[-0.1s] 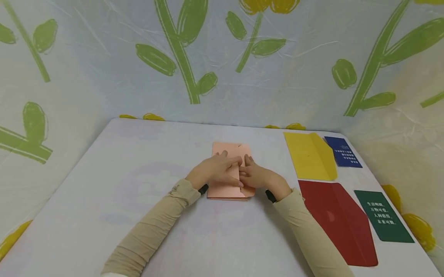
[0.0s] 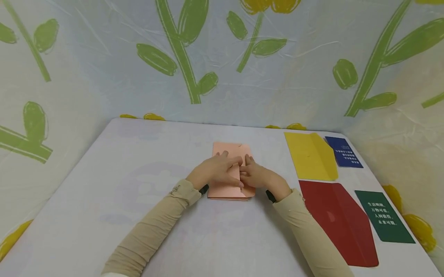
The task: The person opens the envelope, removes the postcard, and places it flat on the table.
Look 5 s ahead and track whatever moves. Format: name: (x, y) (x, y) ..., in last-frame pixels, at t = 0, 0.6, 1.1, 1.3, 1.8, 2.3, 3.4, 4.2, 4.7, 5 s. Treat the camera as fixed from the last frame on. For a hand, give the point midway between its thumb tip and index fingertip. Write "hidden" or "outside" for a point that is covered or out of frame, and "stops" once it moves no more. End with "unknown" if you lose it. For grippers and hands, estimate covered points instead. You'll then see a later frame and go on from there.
pink envelope: (230, 170) (231, 170) (230, 171) (230, 171) (230, 171) (230, 171) (230, 171) (230, 172) (231, 174) (229, 180)
dark green postcard: hidden hidden (243, 177) (245, 174) (248, 173) (250, 172) hidden hidden (264, 175) (265, 180)
left hand: (242, 177) (241, 178) (242, 179) (242, 179) (244, 178) (243, 179) (241, 180) (236, 169) (239, 169) unknown
right hand: (238, 173) (240, 171) (244, 172) (249, 170) (241, 173) (245, 173) unknown

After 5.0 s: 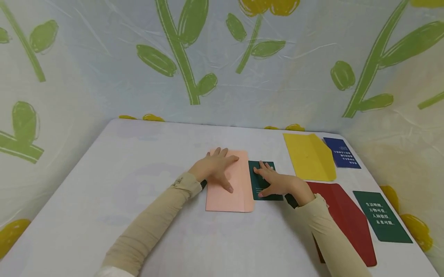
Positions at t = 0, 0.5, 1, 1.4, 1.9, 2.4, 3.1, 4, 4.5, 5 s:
pink envelope: (228, 180) (225, 189) (223, 195) (221, 199) (222, 199) (222, 196) (220, 173) (218, 163) (218, 160) (217, 153)
dark green postcard: (264, 180) (267, 189) (271, 197) (272, 200) (273, 202) (272, 198) (268, 182) (265, 170) (263, 166) (262, 159)
right hand: (256, 182) (259, 192) (261, 201) (263, 203) (263, 206) (261, 209) (258, 190) (256, 176) (255, 178) (253, 170)

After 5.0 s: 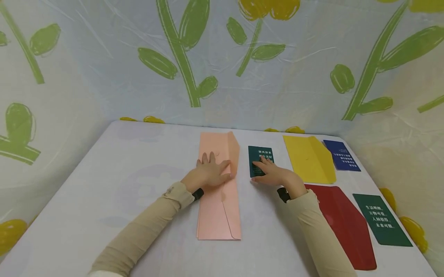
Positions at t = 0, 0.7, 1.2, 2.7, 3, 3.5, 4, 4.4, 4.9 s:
pink envelope: (217, 155) (216, 151) (209, 148) (167, 152) (166, 152) (165, 152) (160, 151) (157, 151) (153, 151)
dark green postcard: (262, 162) (260, 156) (257, 153) hidden (227, 145) hidden hidden hidden hidden
left hand: (232, 168) (232, 165) (223, 163) (179, 166) (181, 164) (179, 166) (173, 165) unknown
right hand: (253, 172) (252, 169) (248, 164) unknown

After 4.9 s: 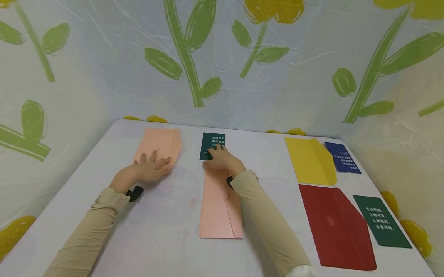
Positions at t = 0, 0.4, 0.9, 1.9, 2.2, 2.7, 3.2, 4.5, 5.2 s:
pink envelope: (157, 149) (154, 149) (148, 148) (138, 148) (136, 148) (132, 147) (126, 146) hidden (126, 148)
dark green postcard: hidden (207, 147) (199, 149) (183, 153) (183, 152) (176, 152) stops
left hand: (171, 163) (167, 161) (162, 161) (148, 161) (144, 154) (139, 157) (135, 156) unknown

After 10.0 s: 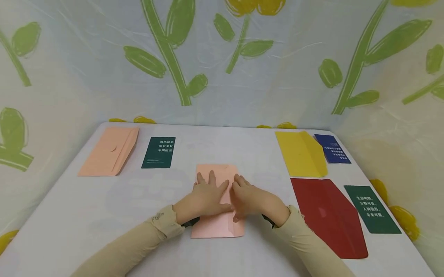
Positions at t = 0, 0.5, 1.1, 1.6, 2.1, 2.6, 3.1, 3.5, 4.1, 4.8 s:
white postcard with green stripe: hidden hidden hidden hidden (229, 200) (232, 199) (234, 199) (236, 200) (239, 199) (243, 201)
left hand: (231, 196) (231, 190) (228, 189) (228, 189) (226, 201) (227, 201) (225, 204) (227, 203) (225, 204) (222, 207)
right hand: (233, 202) (233, 203) (229, 203) (228, 203) (232, 201) (232, 197) (233, 200) (229, 204) (235, 205) (243, 207)

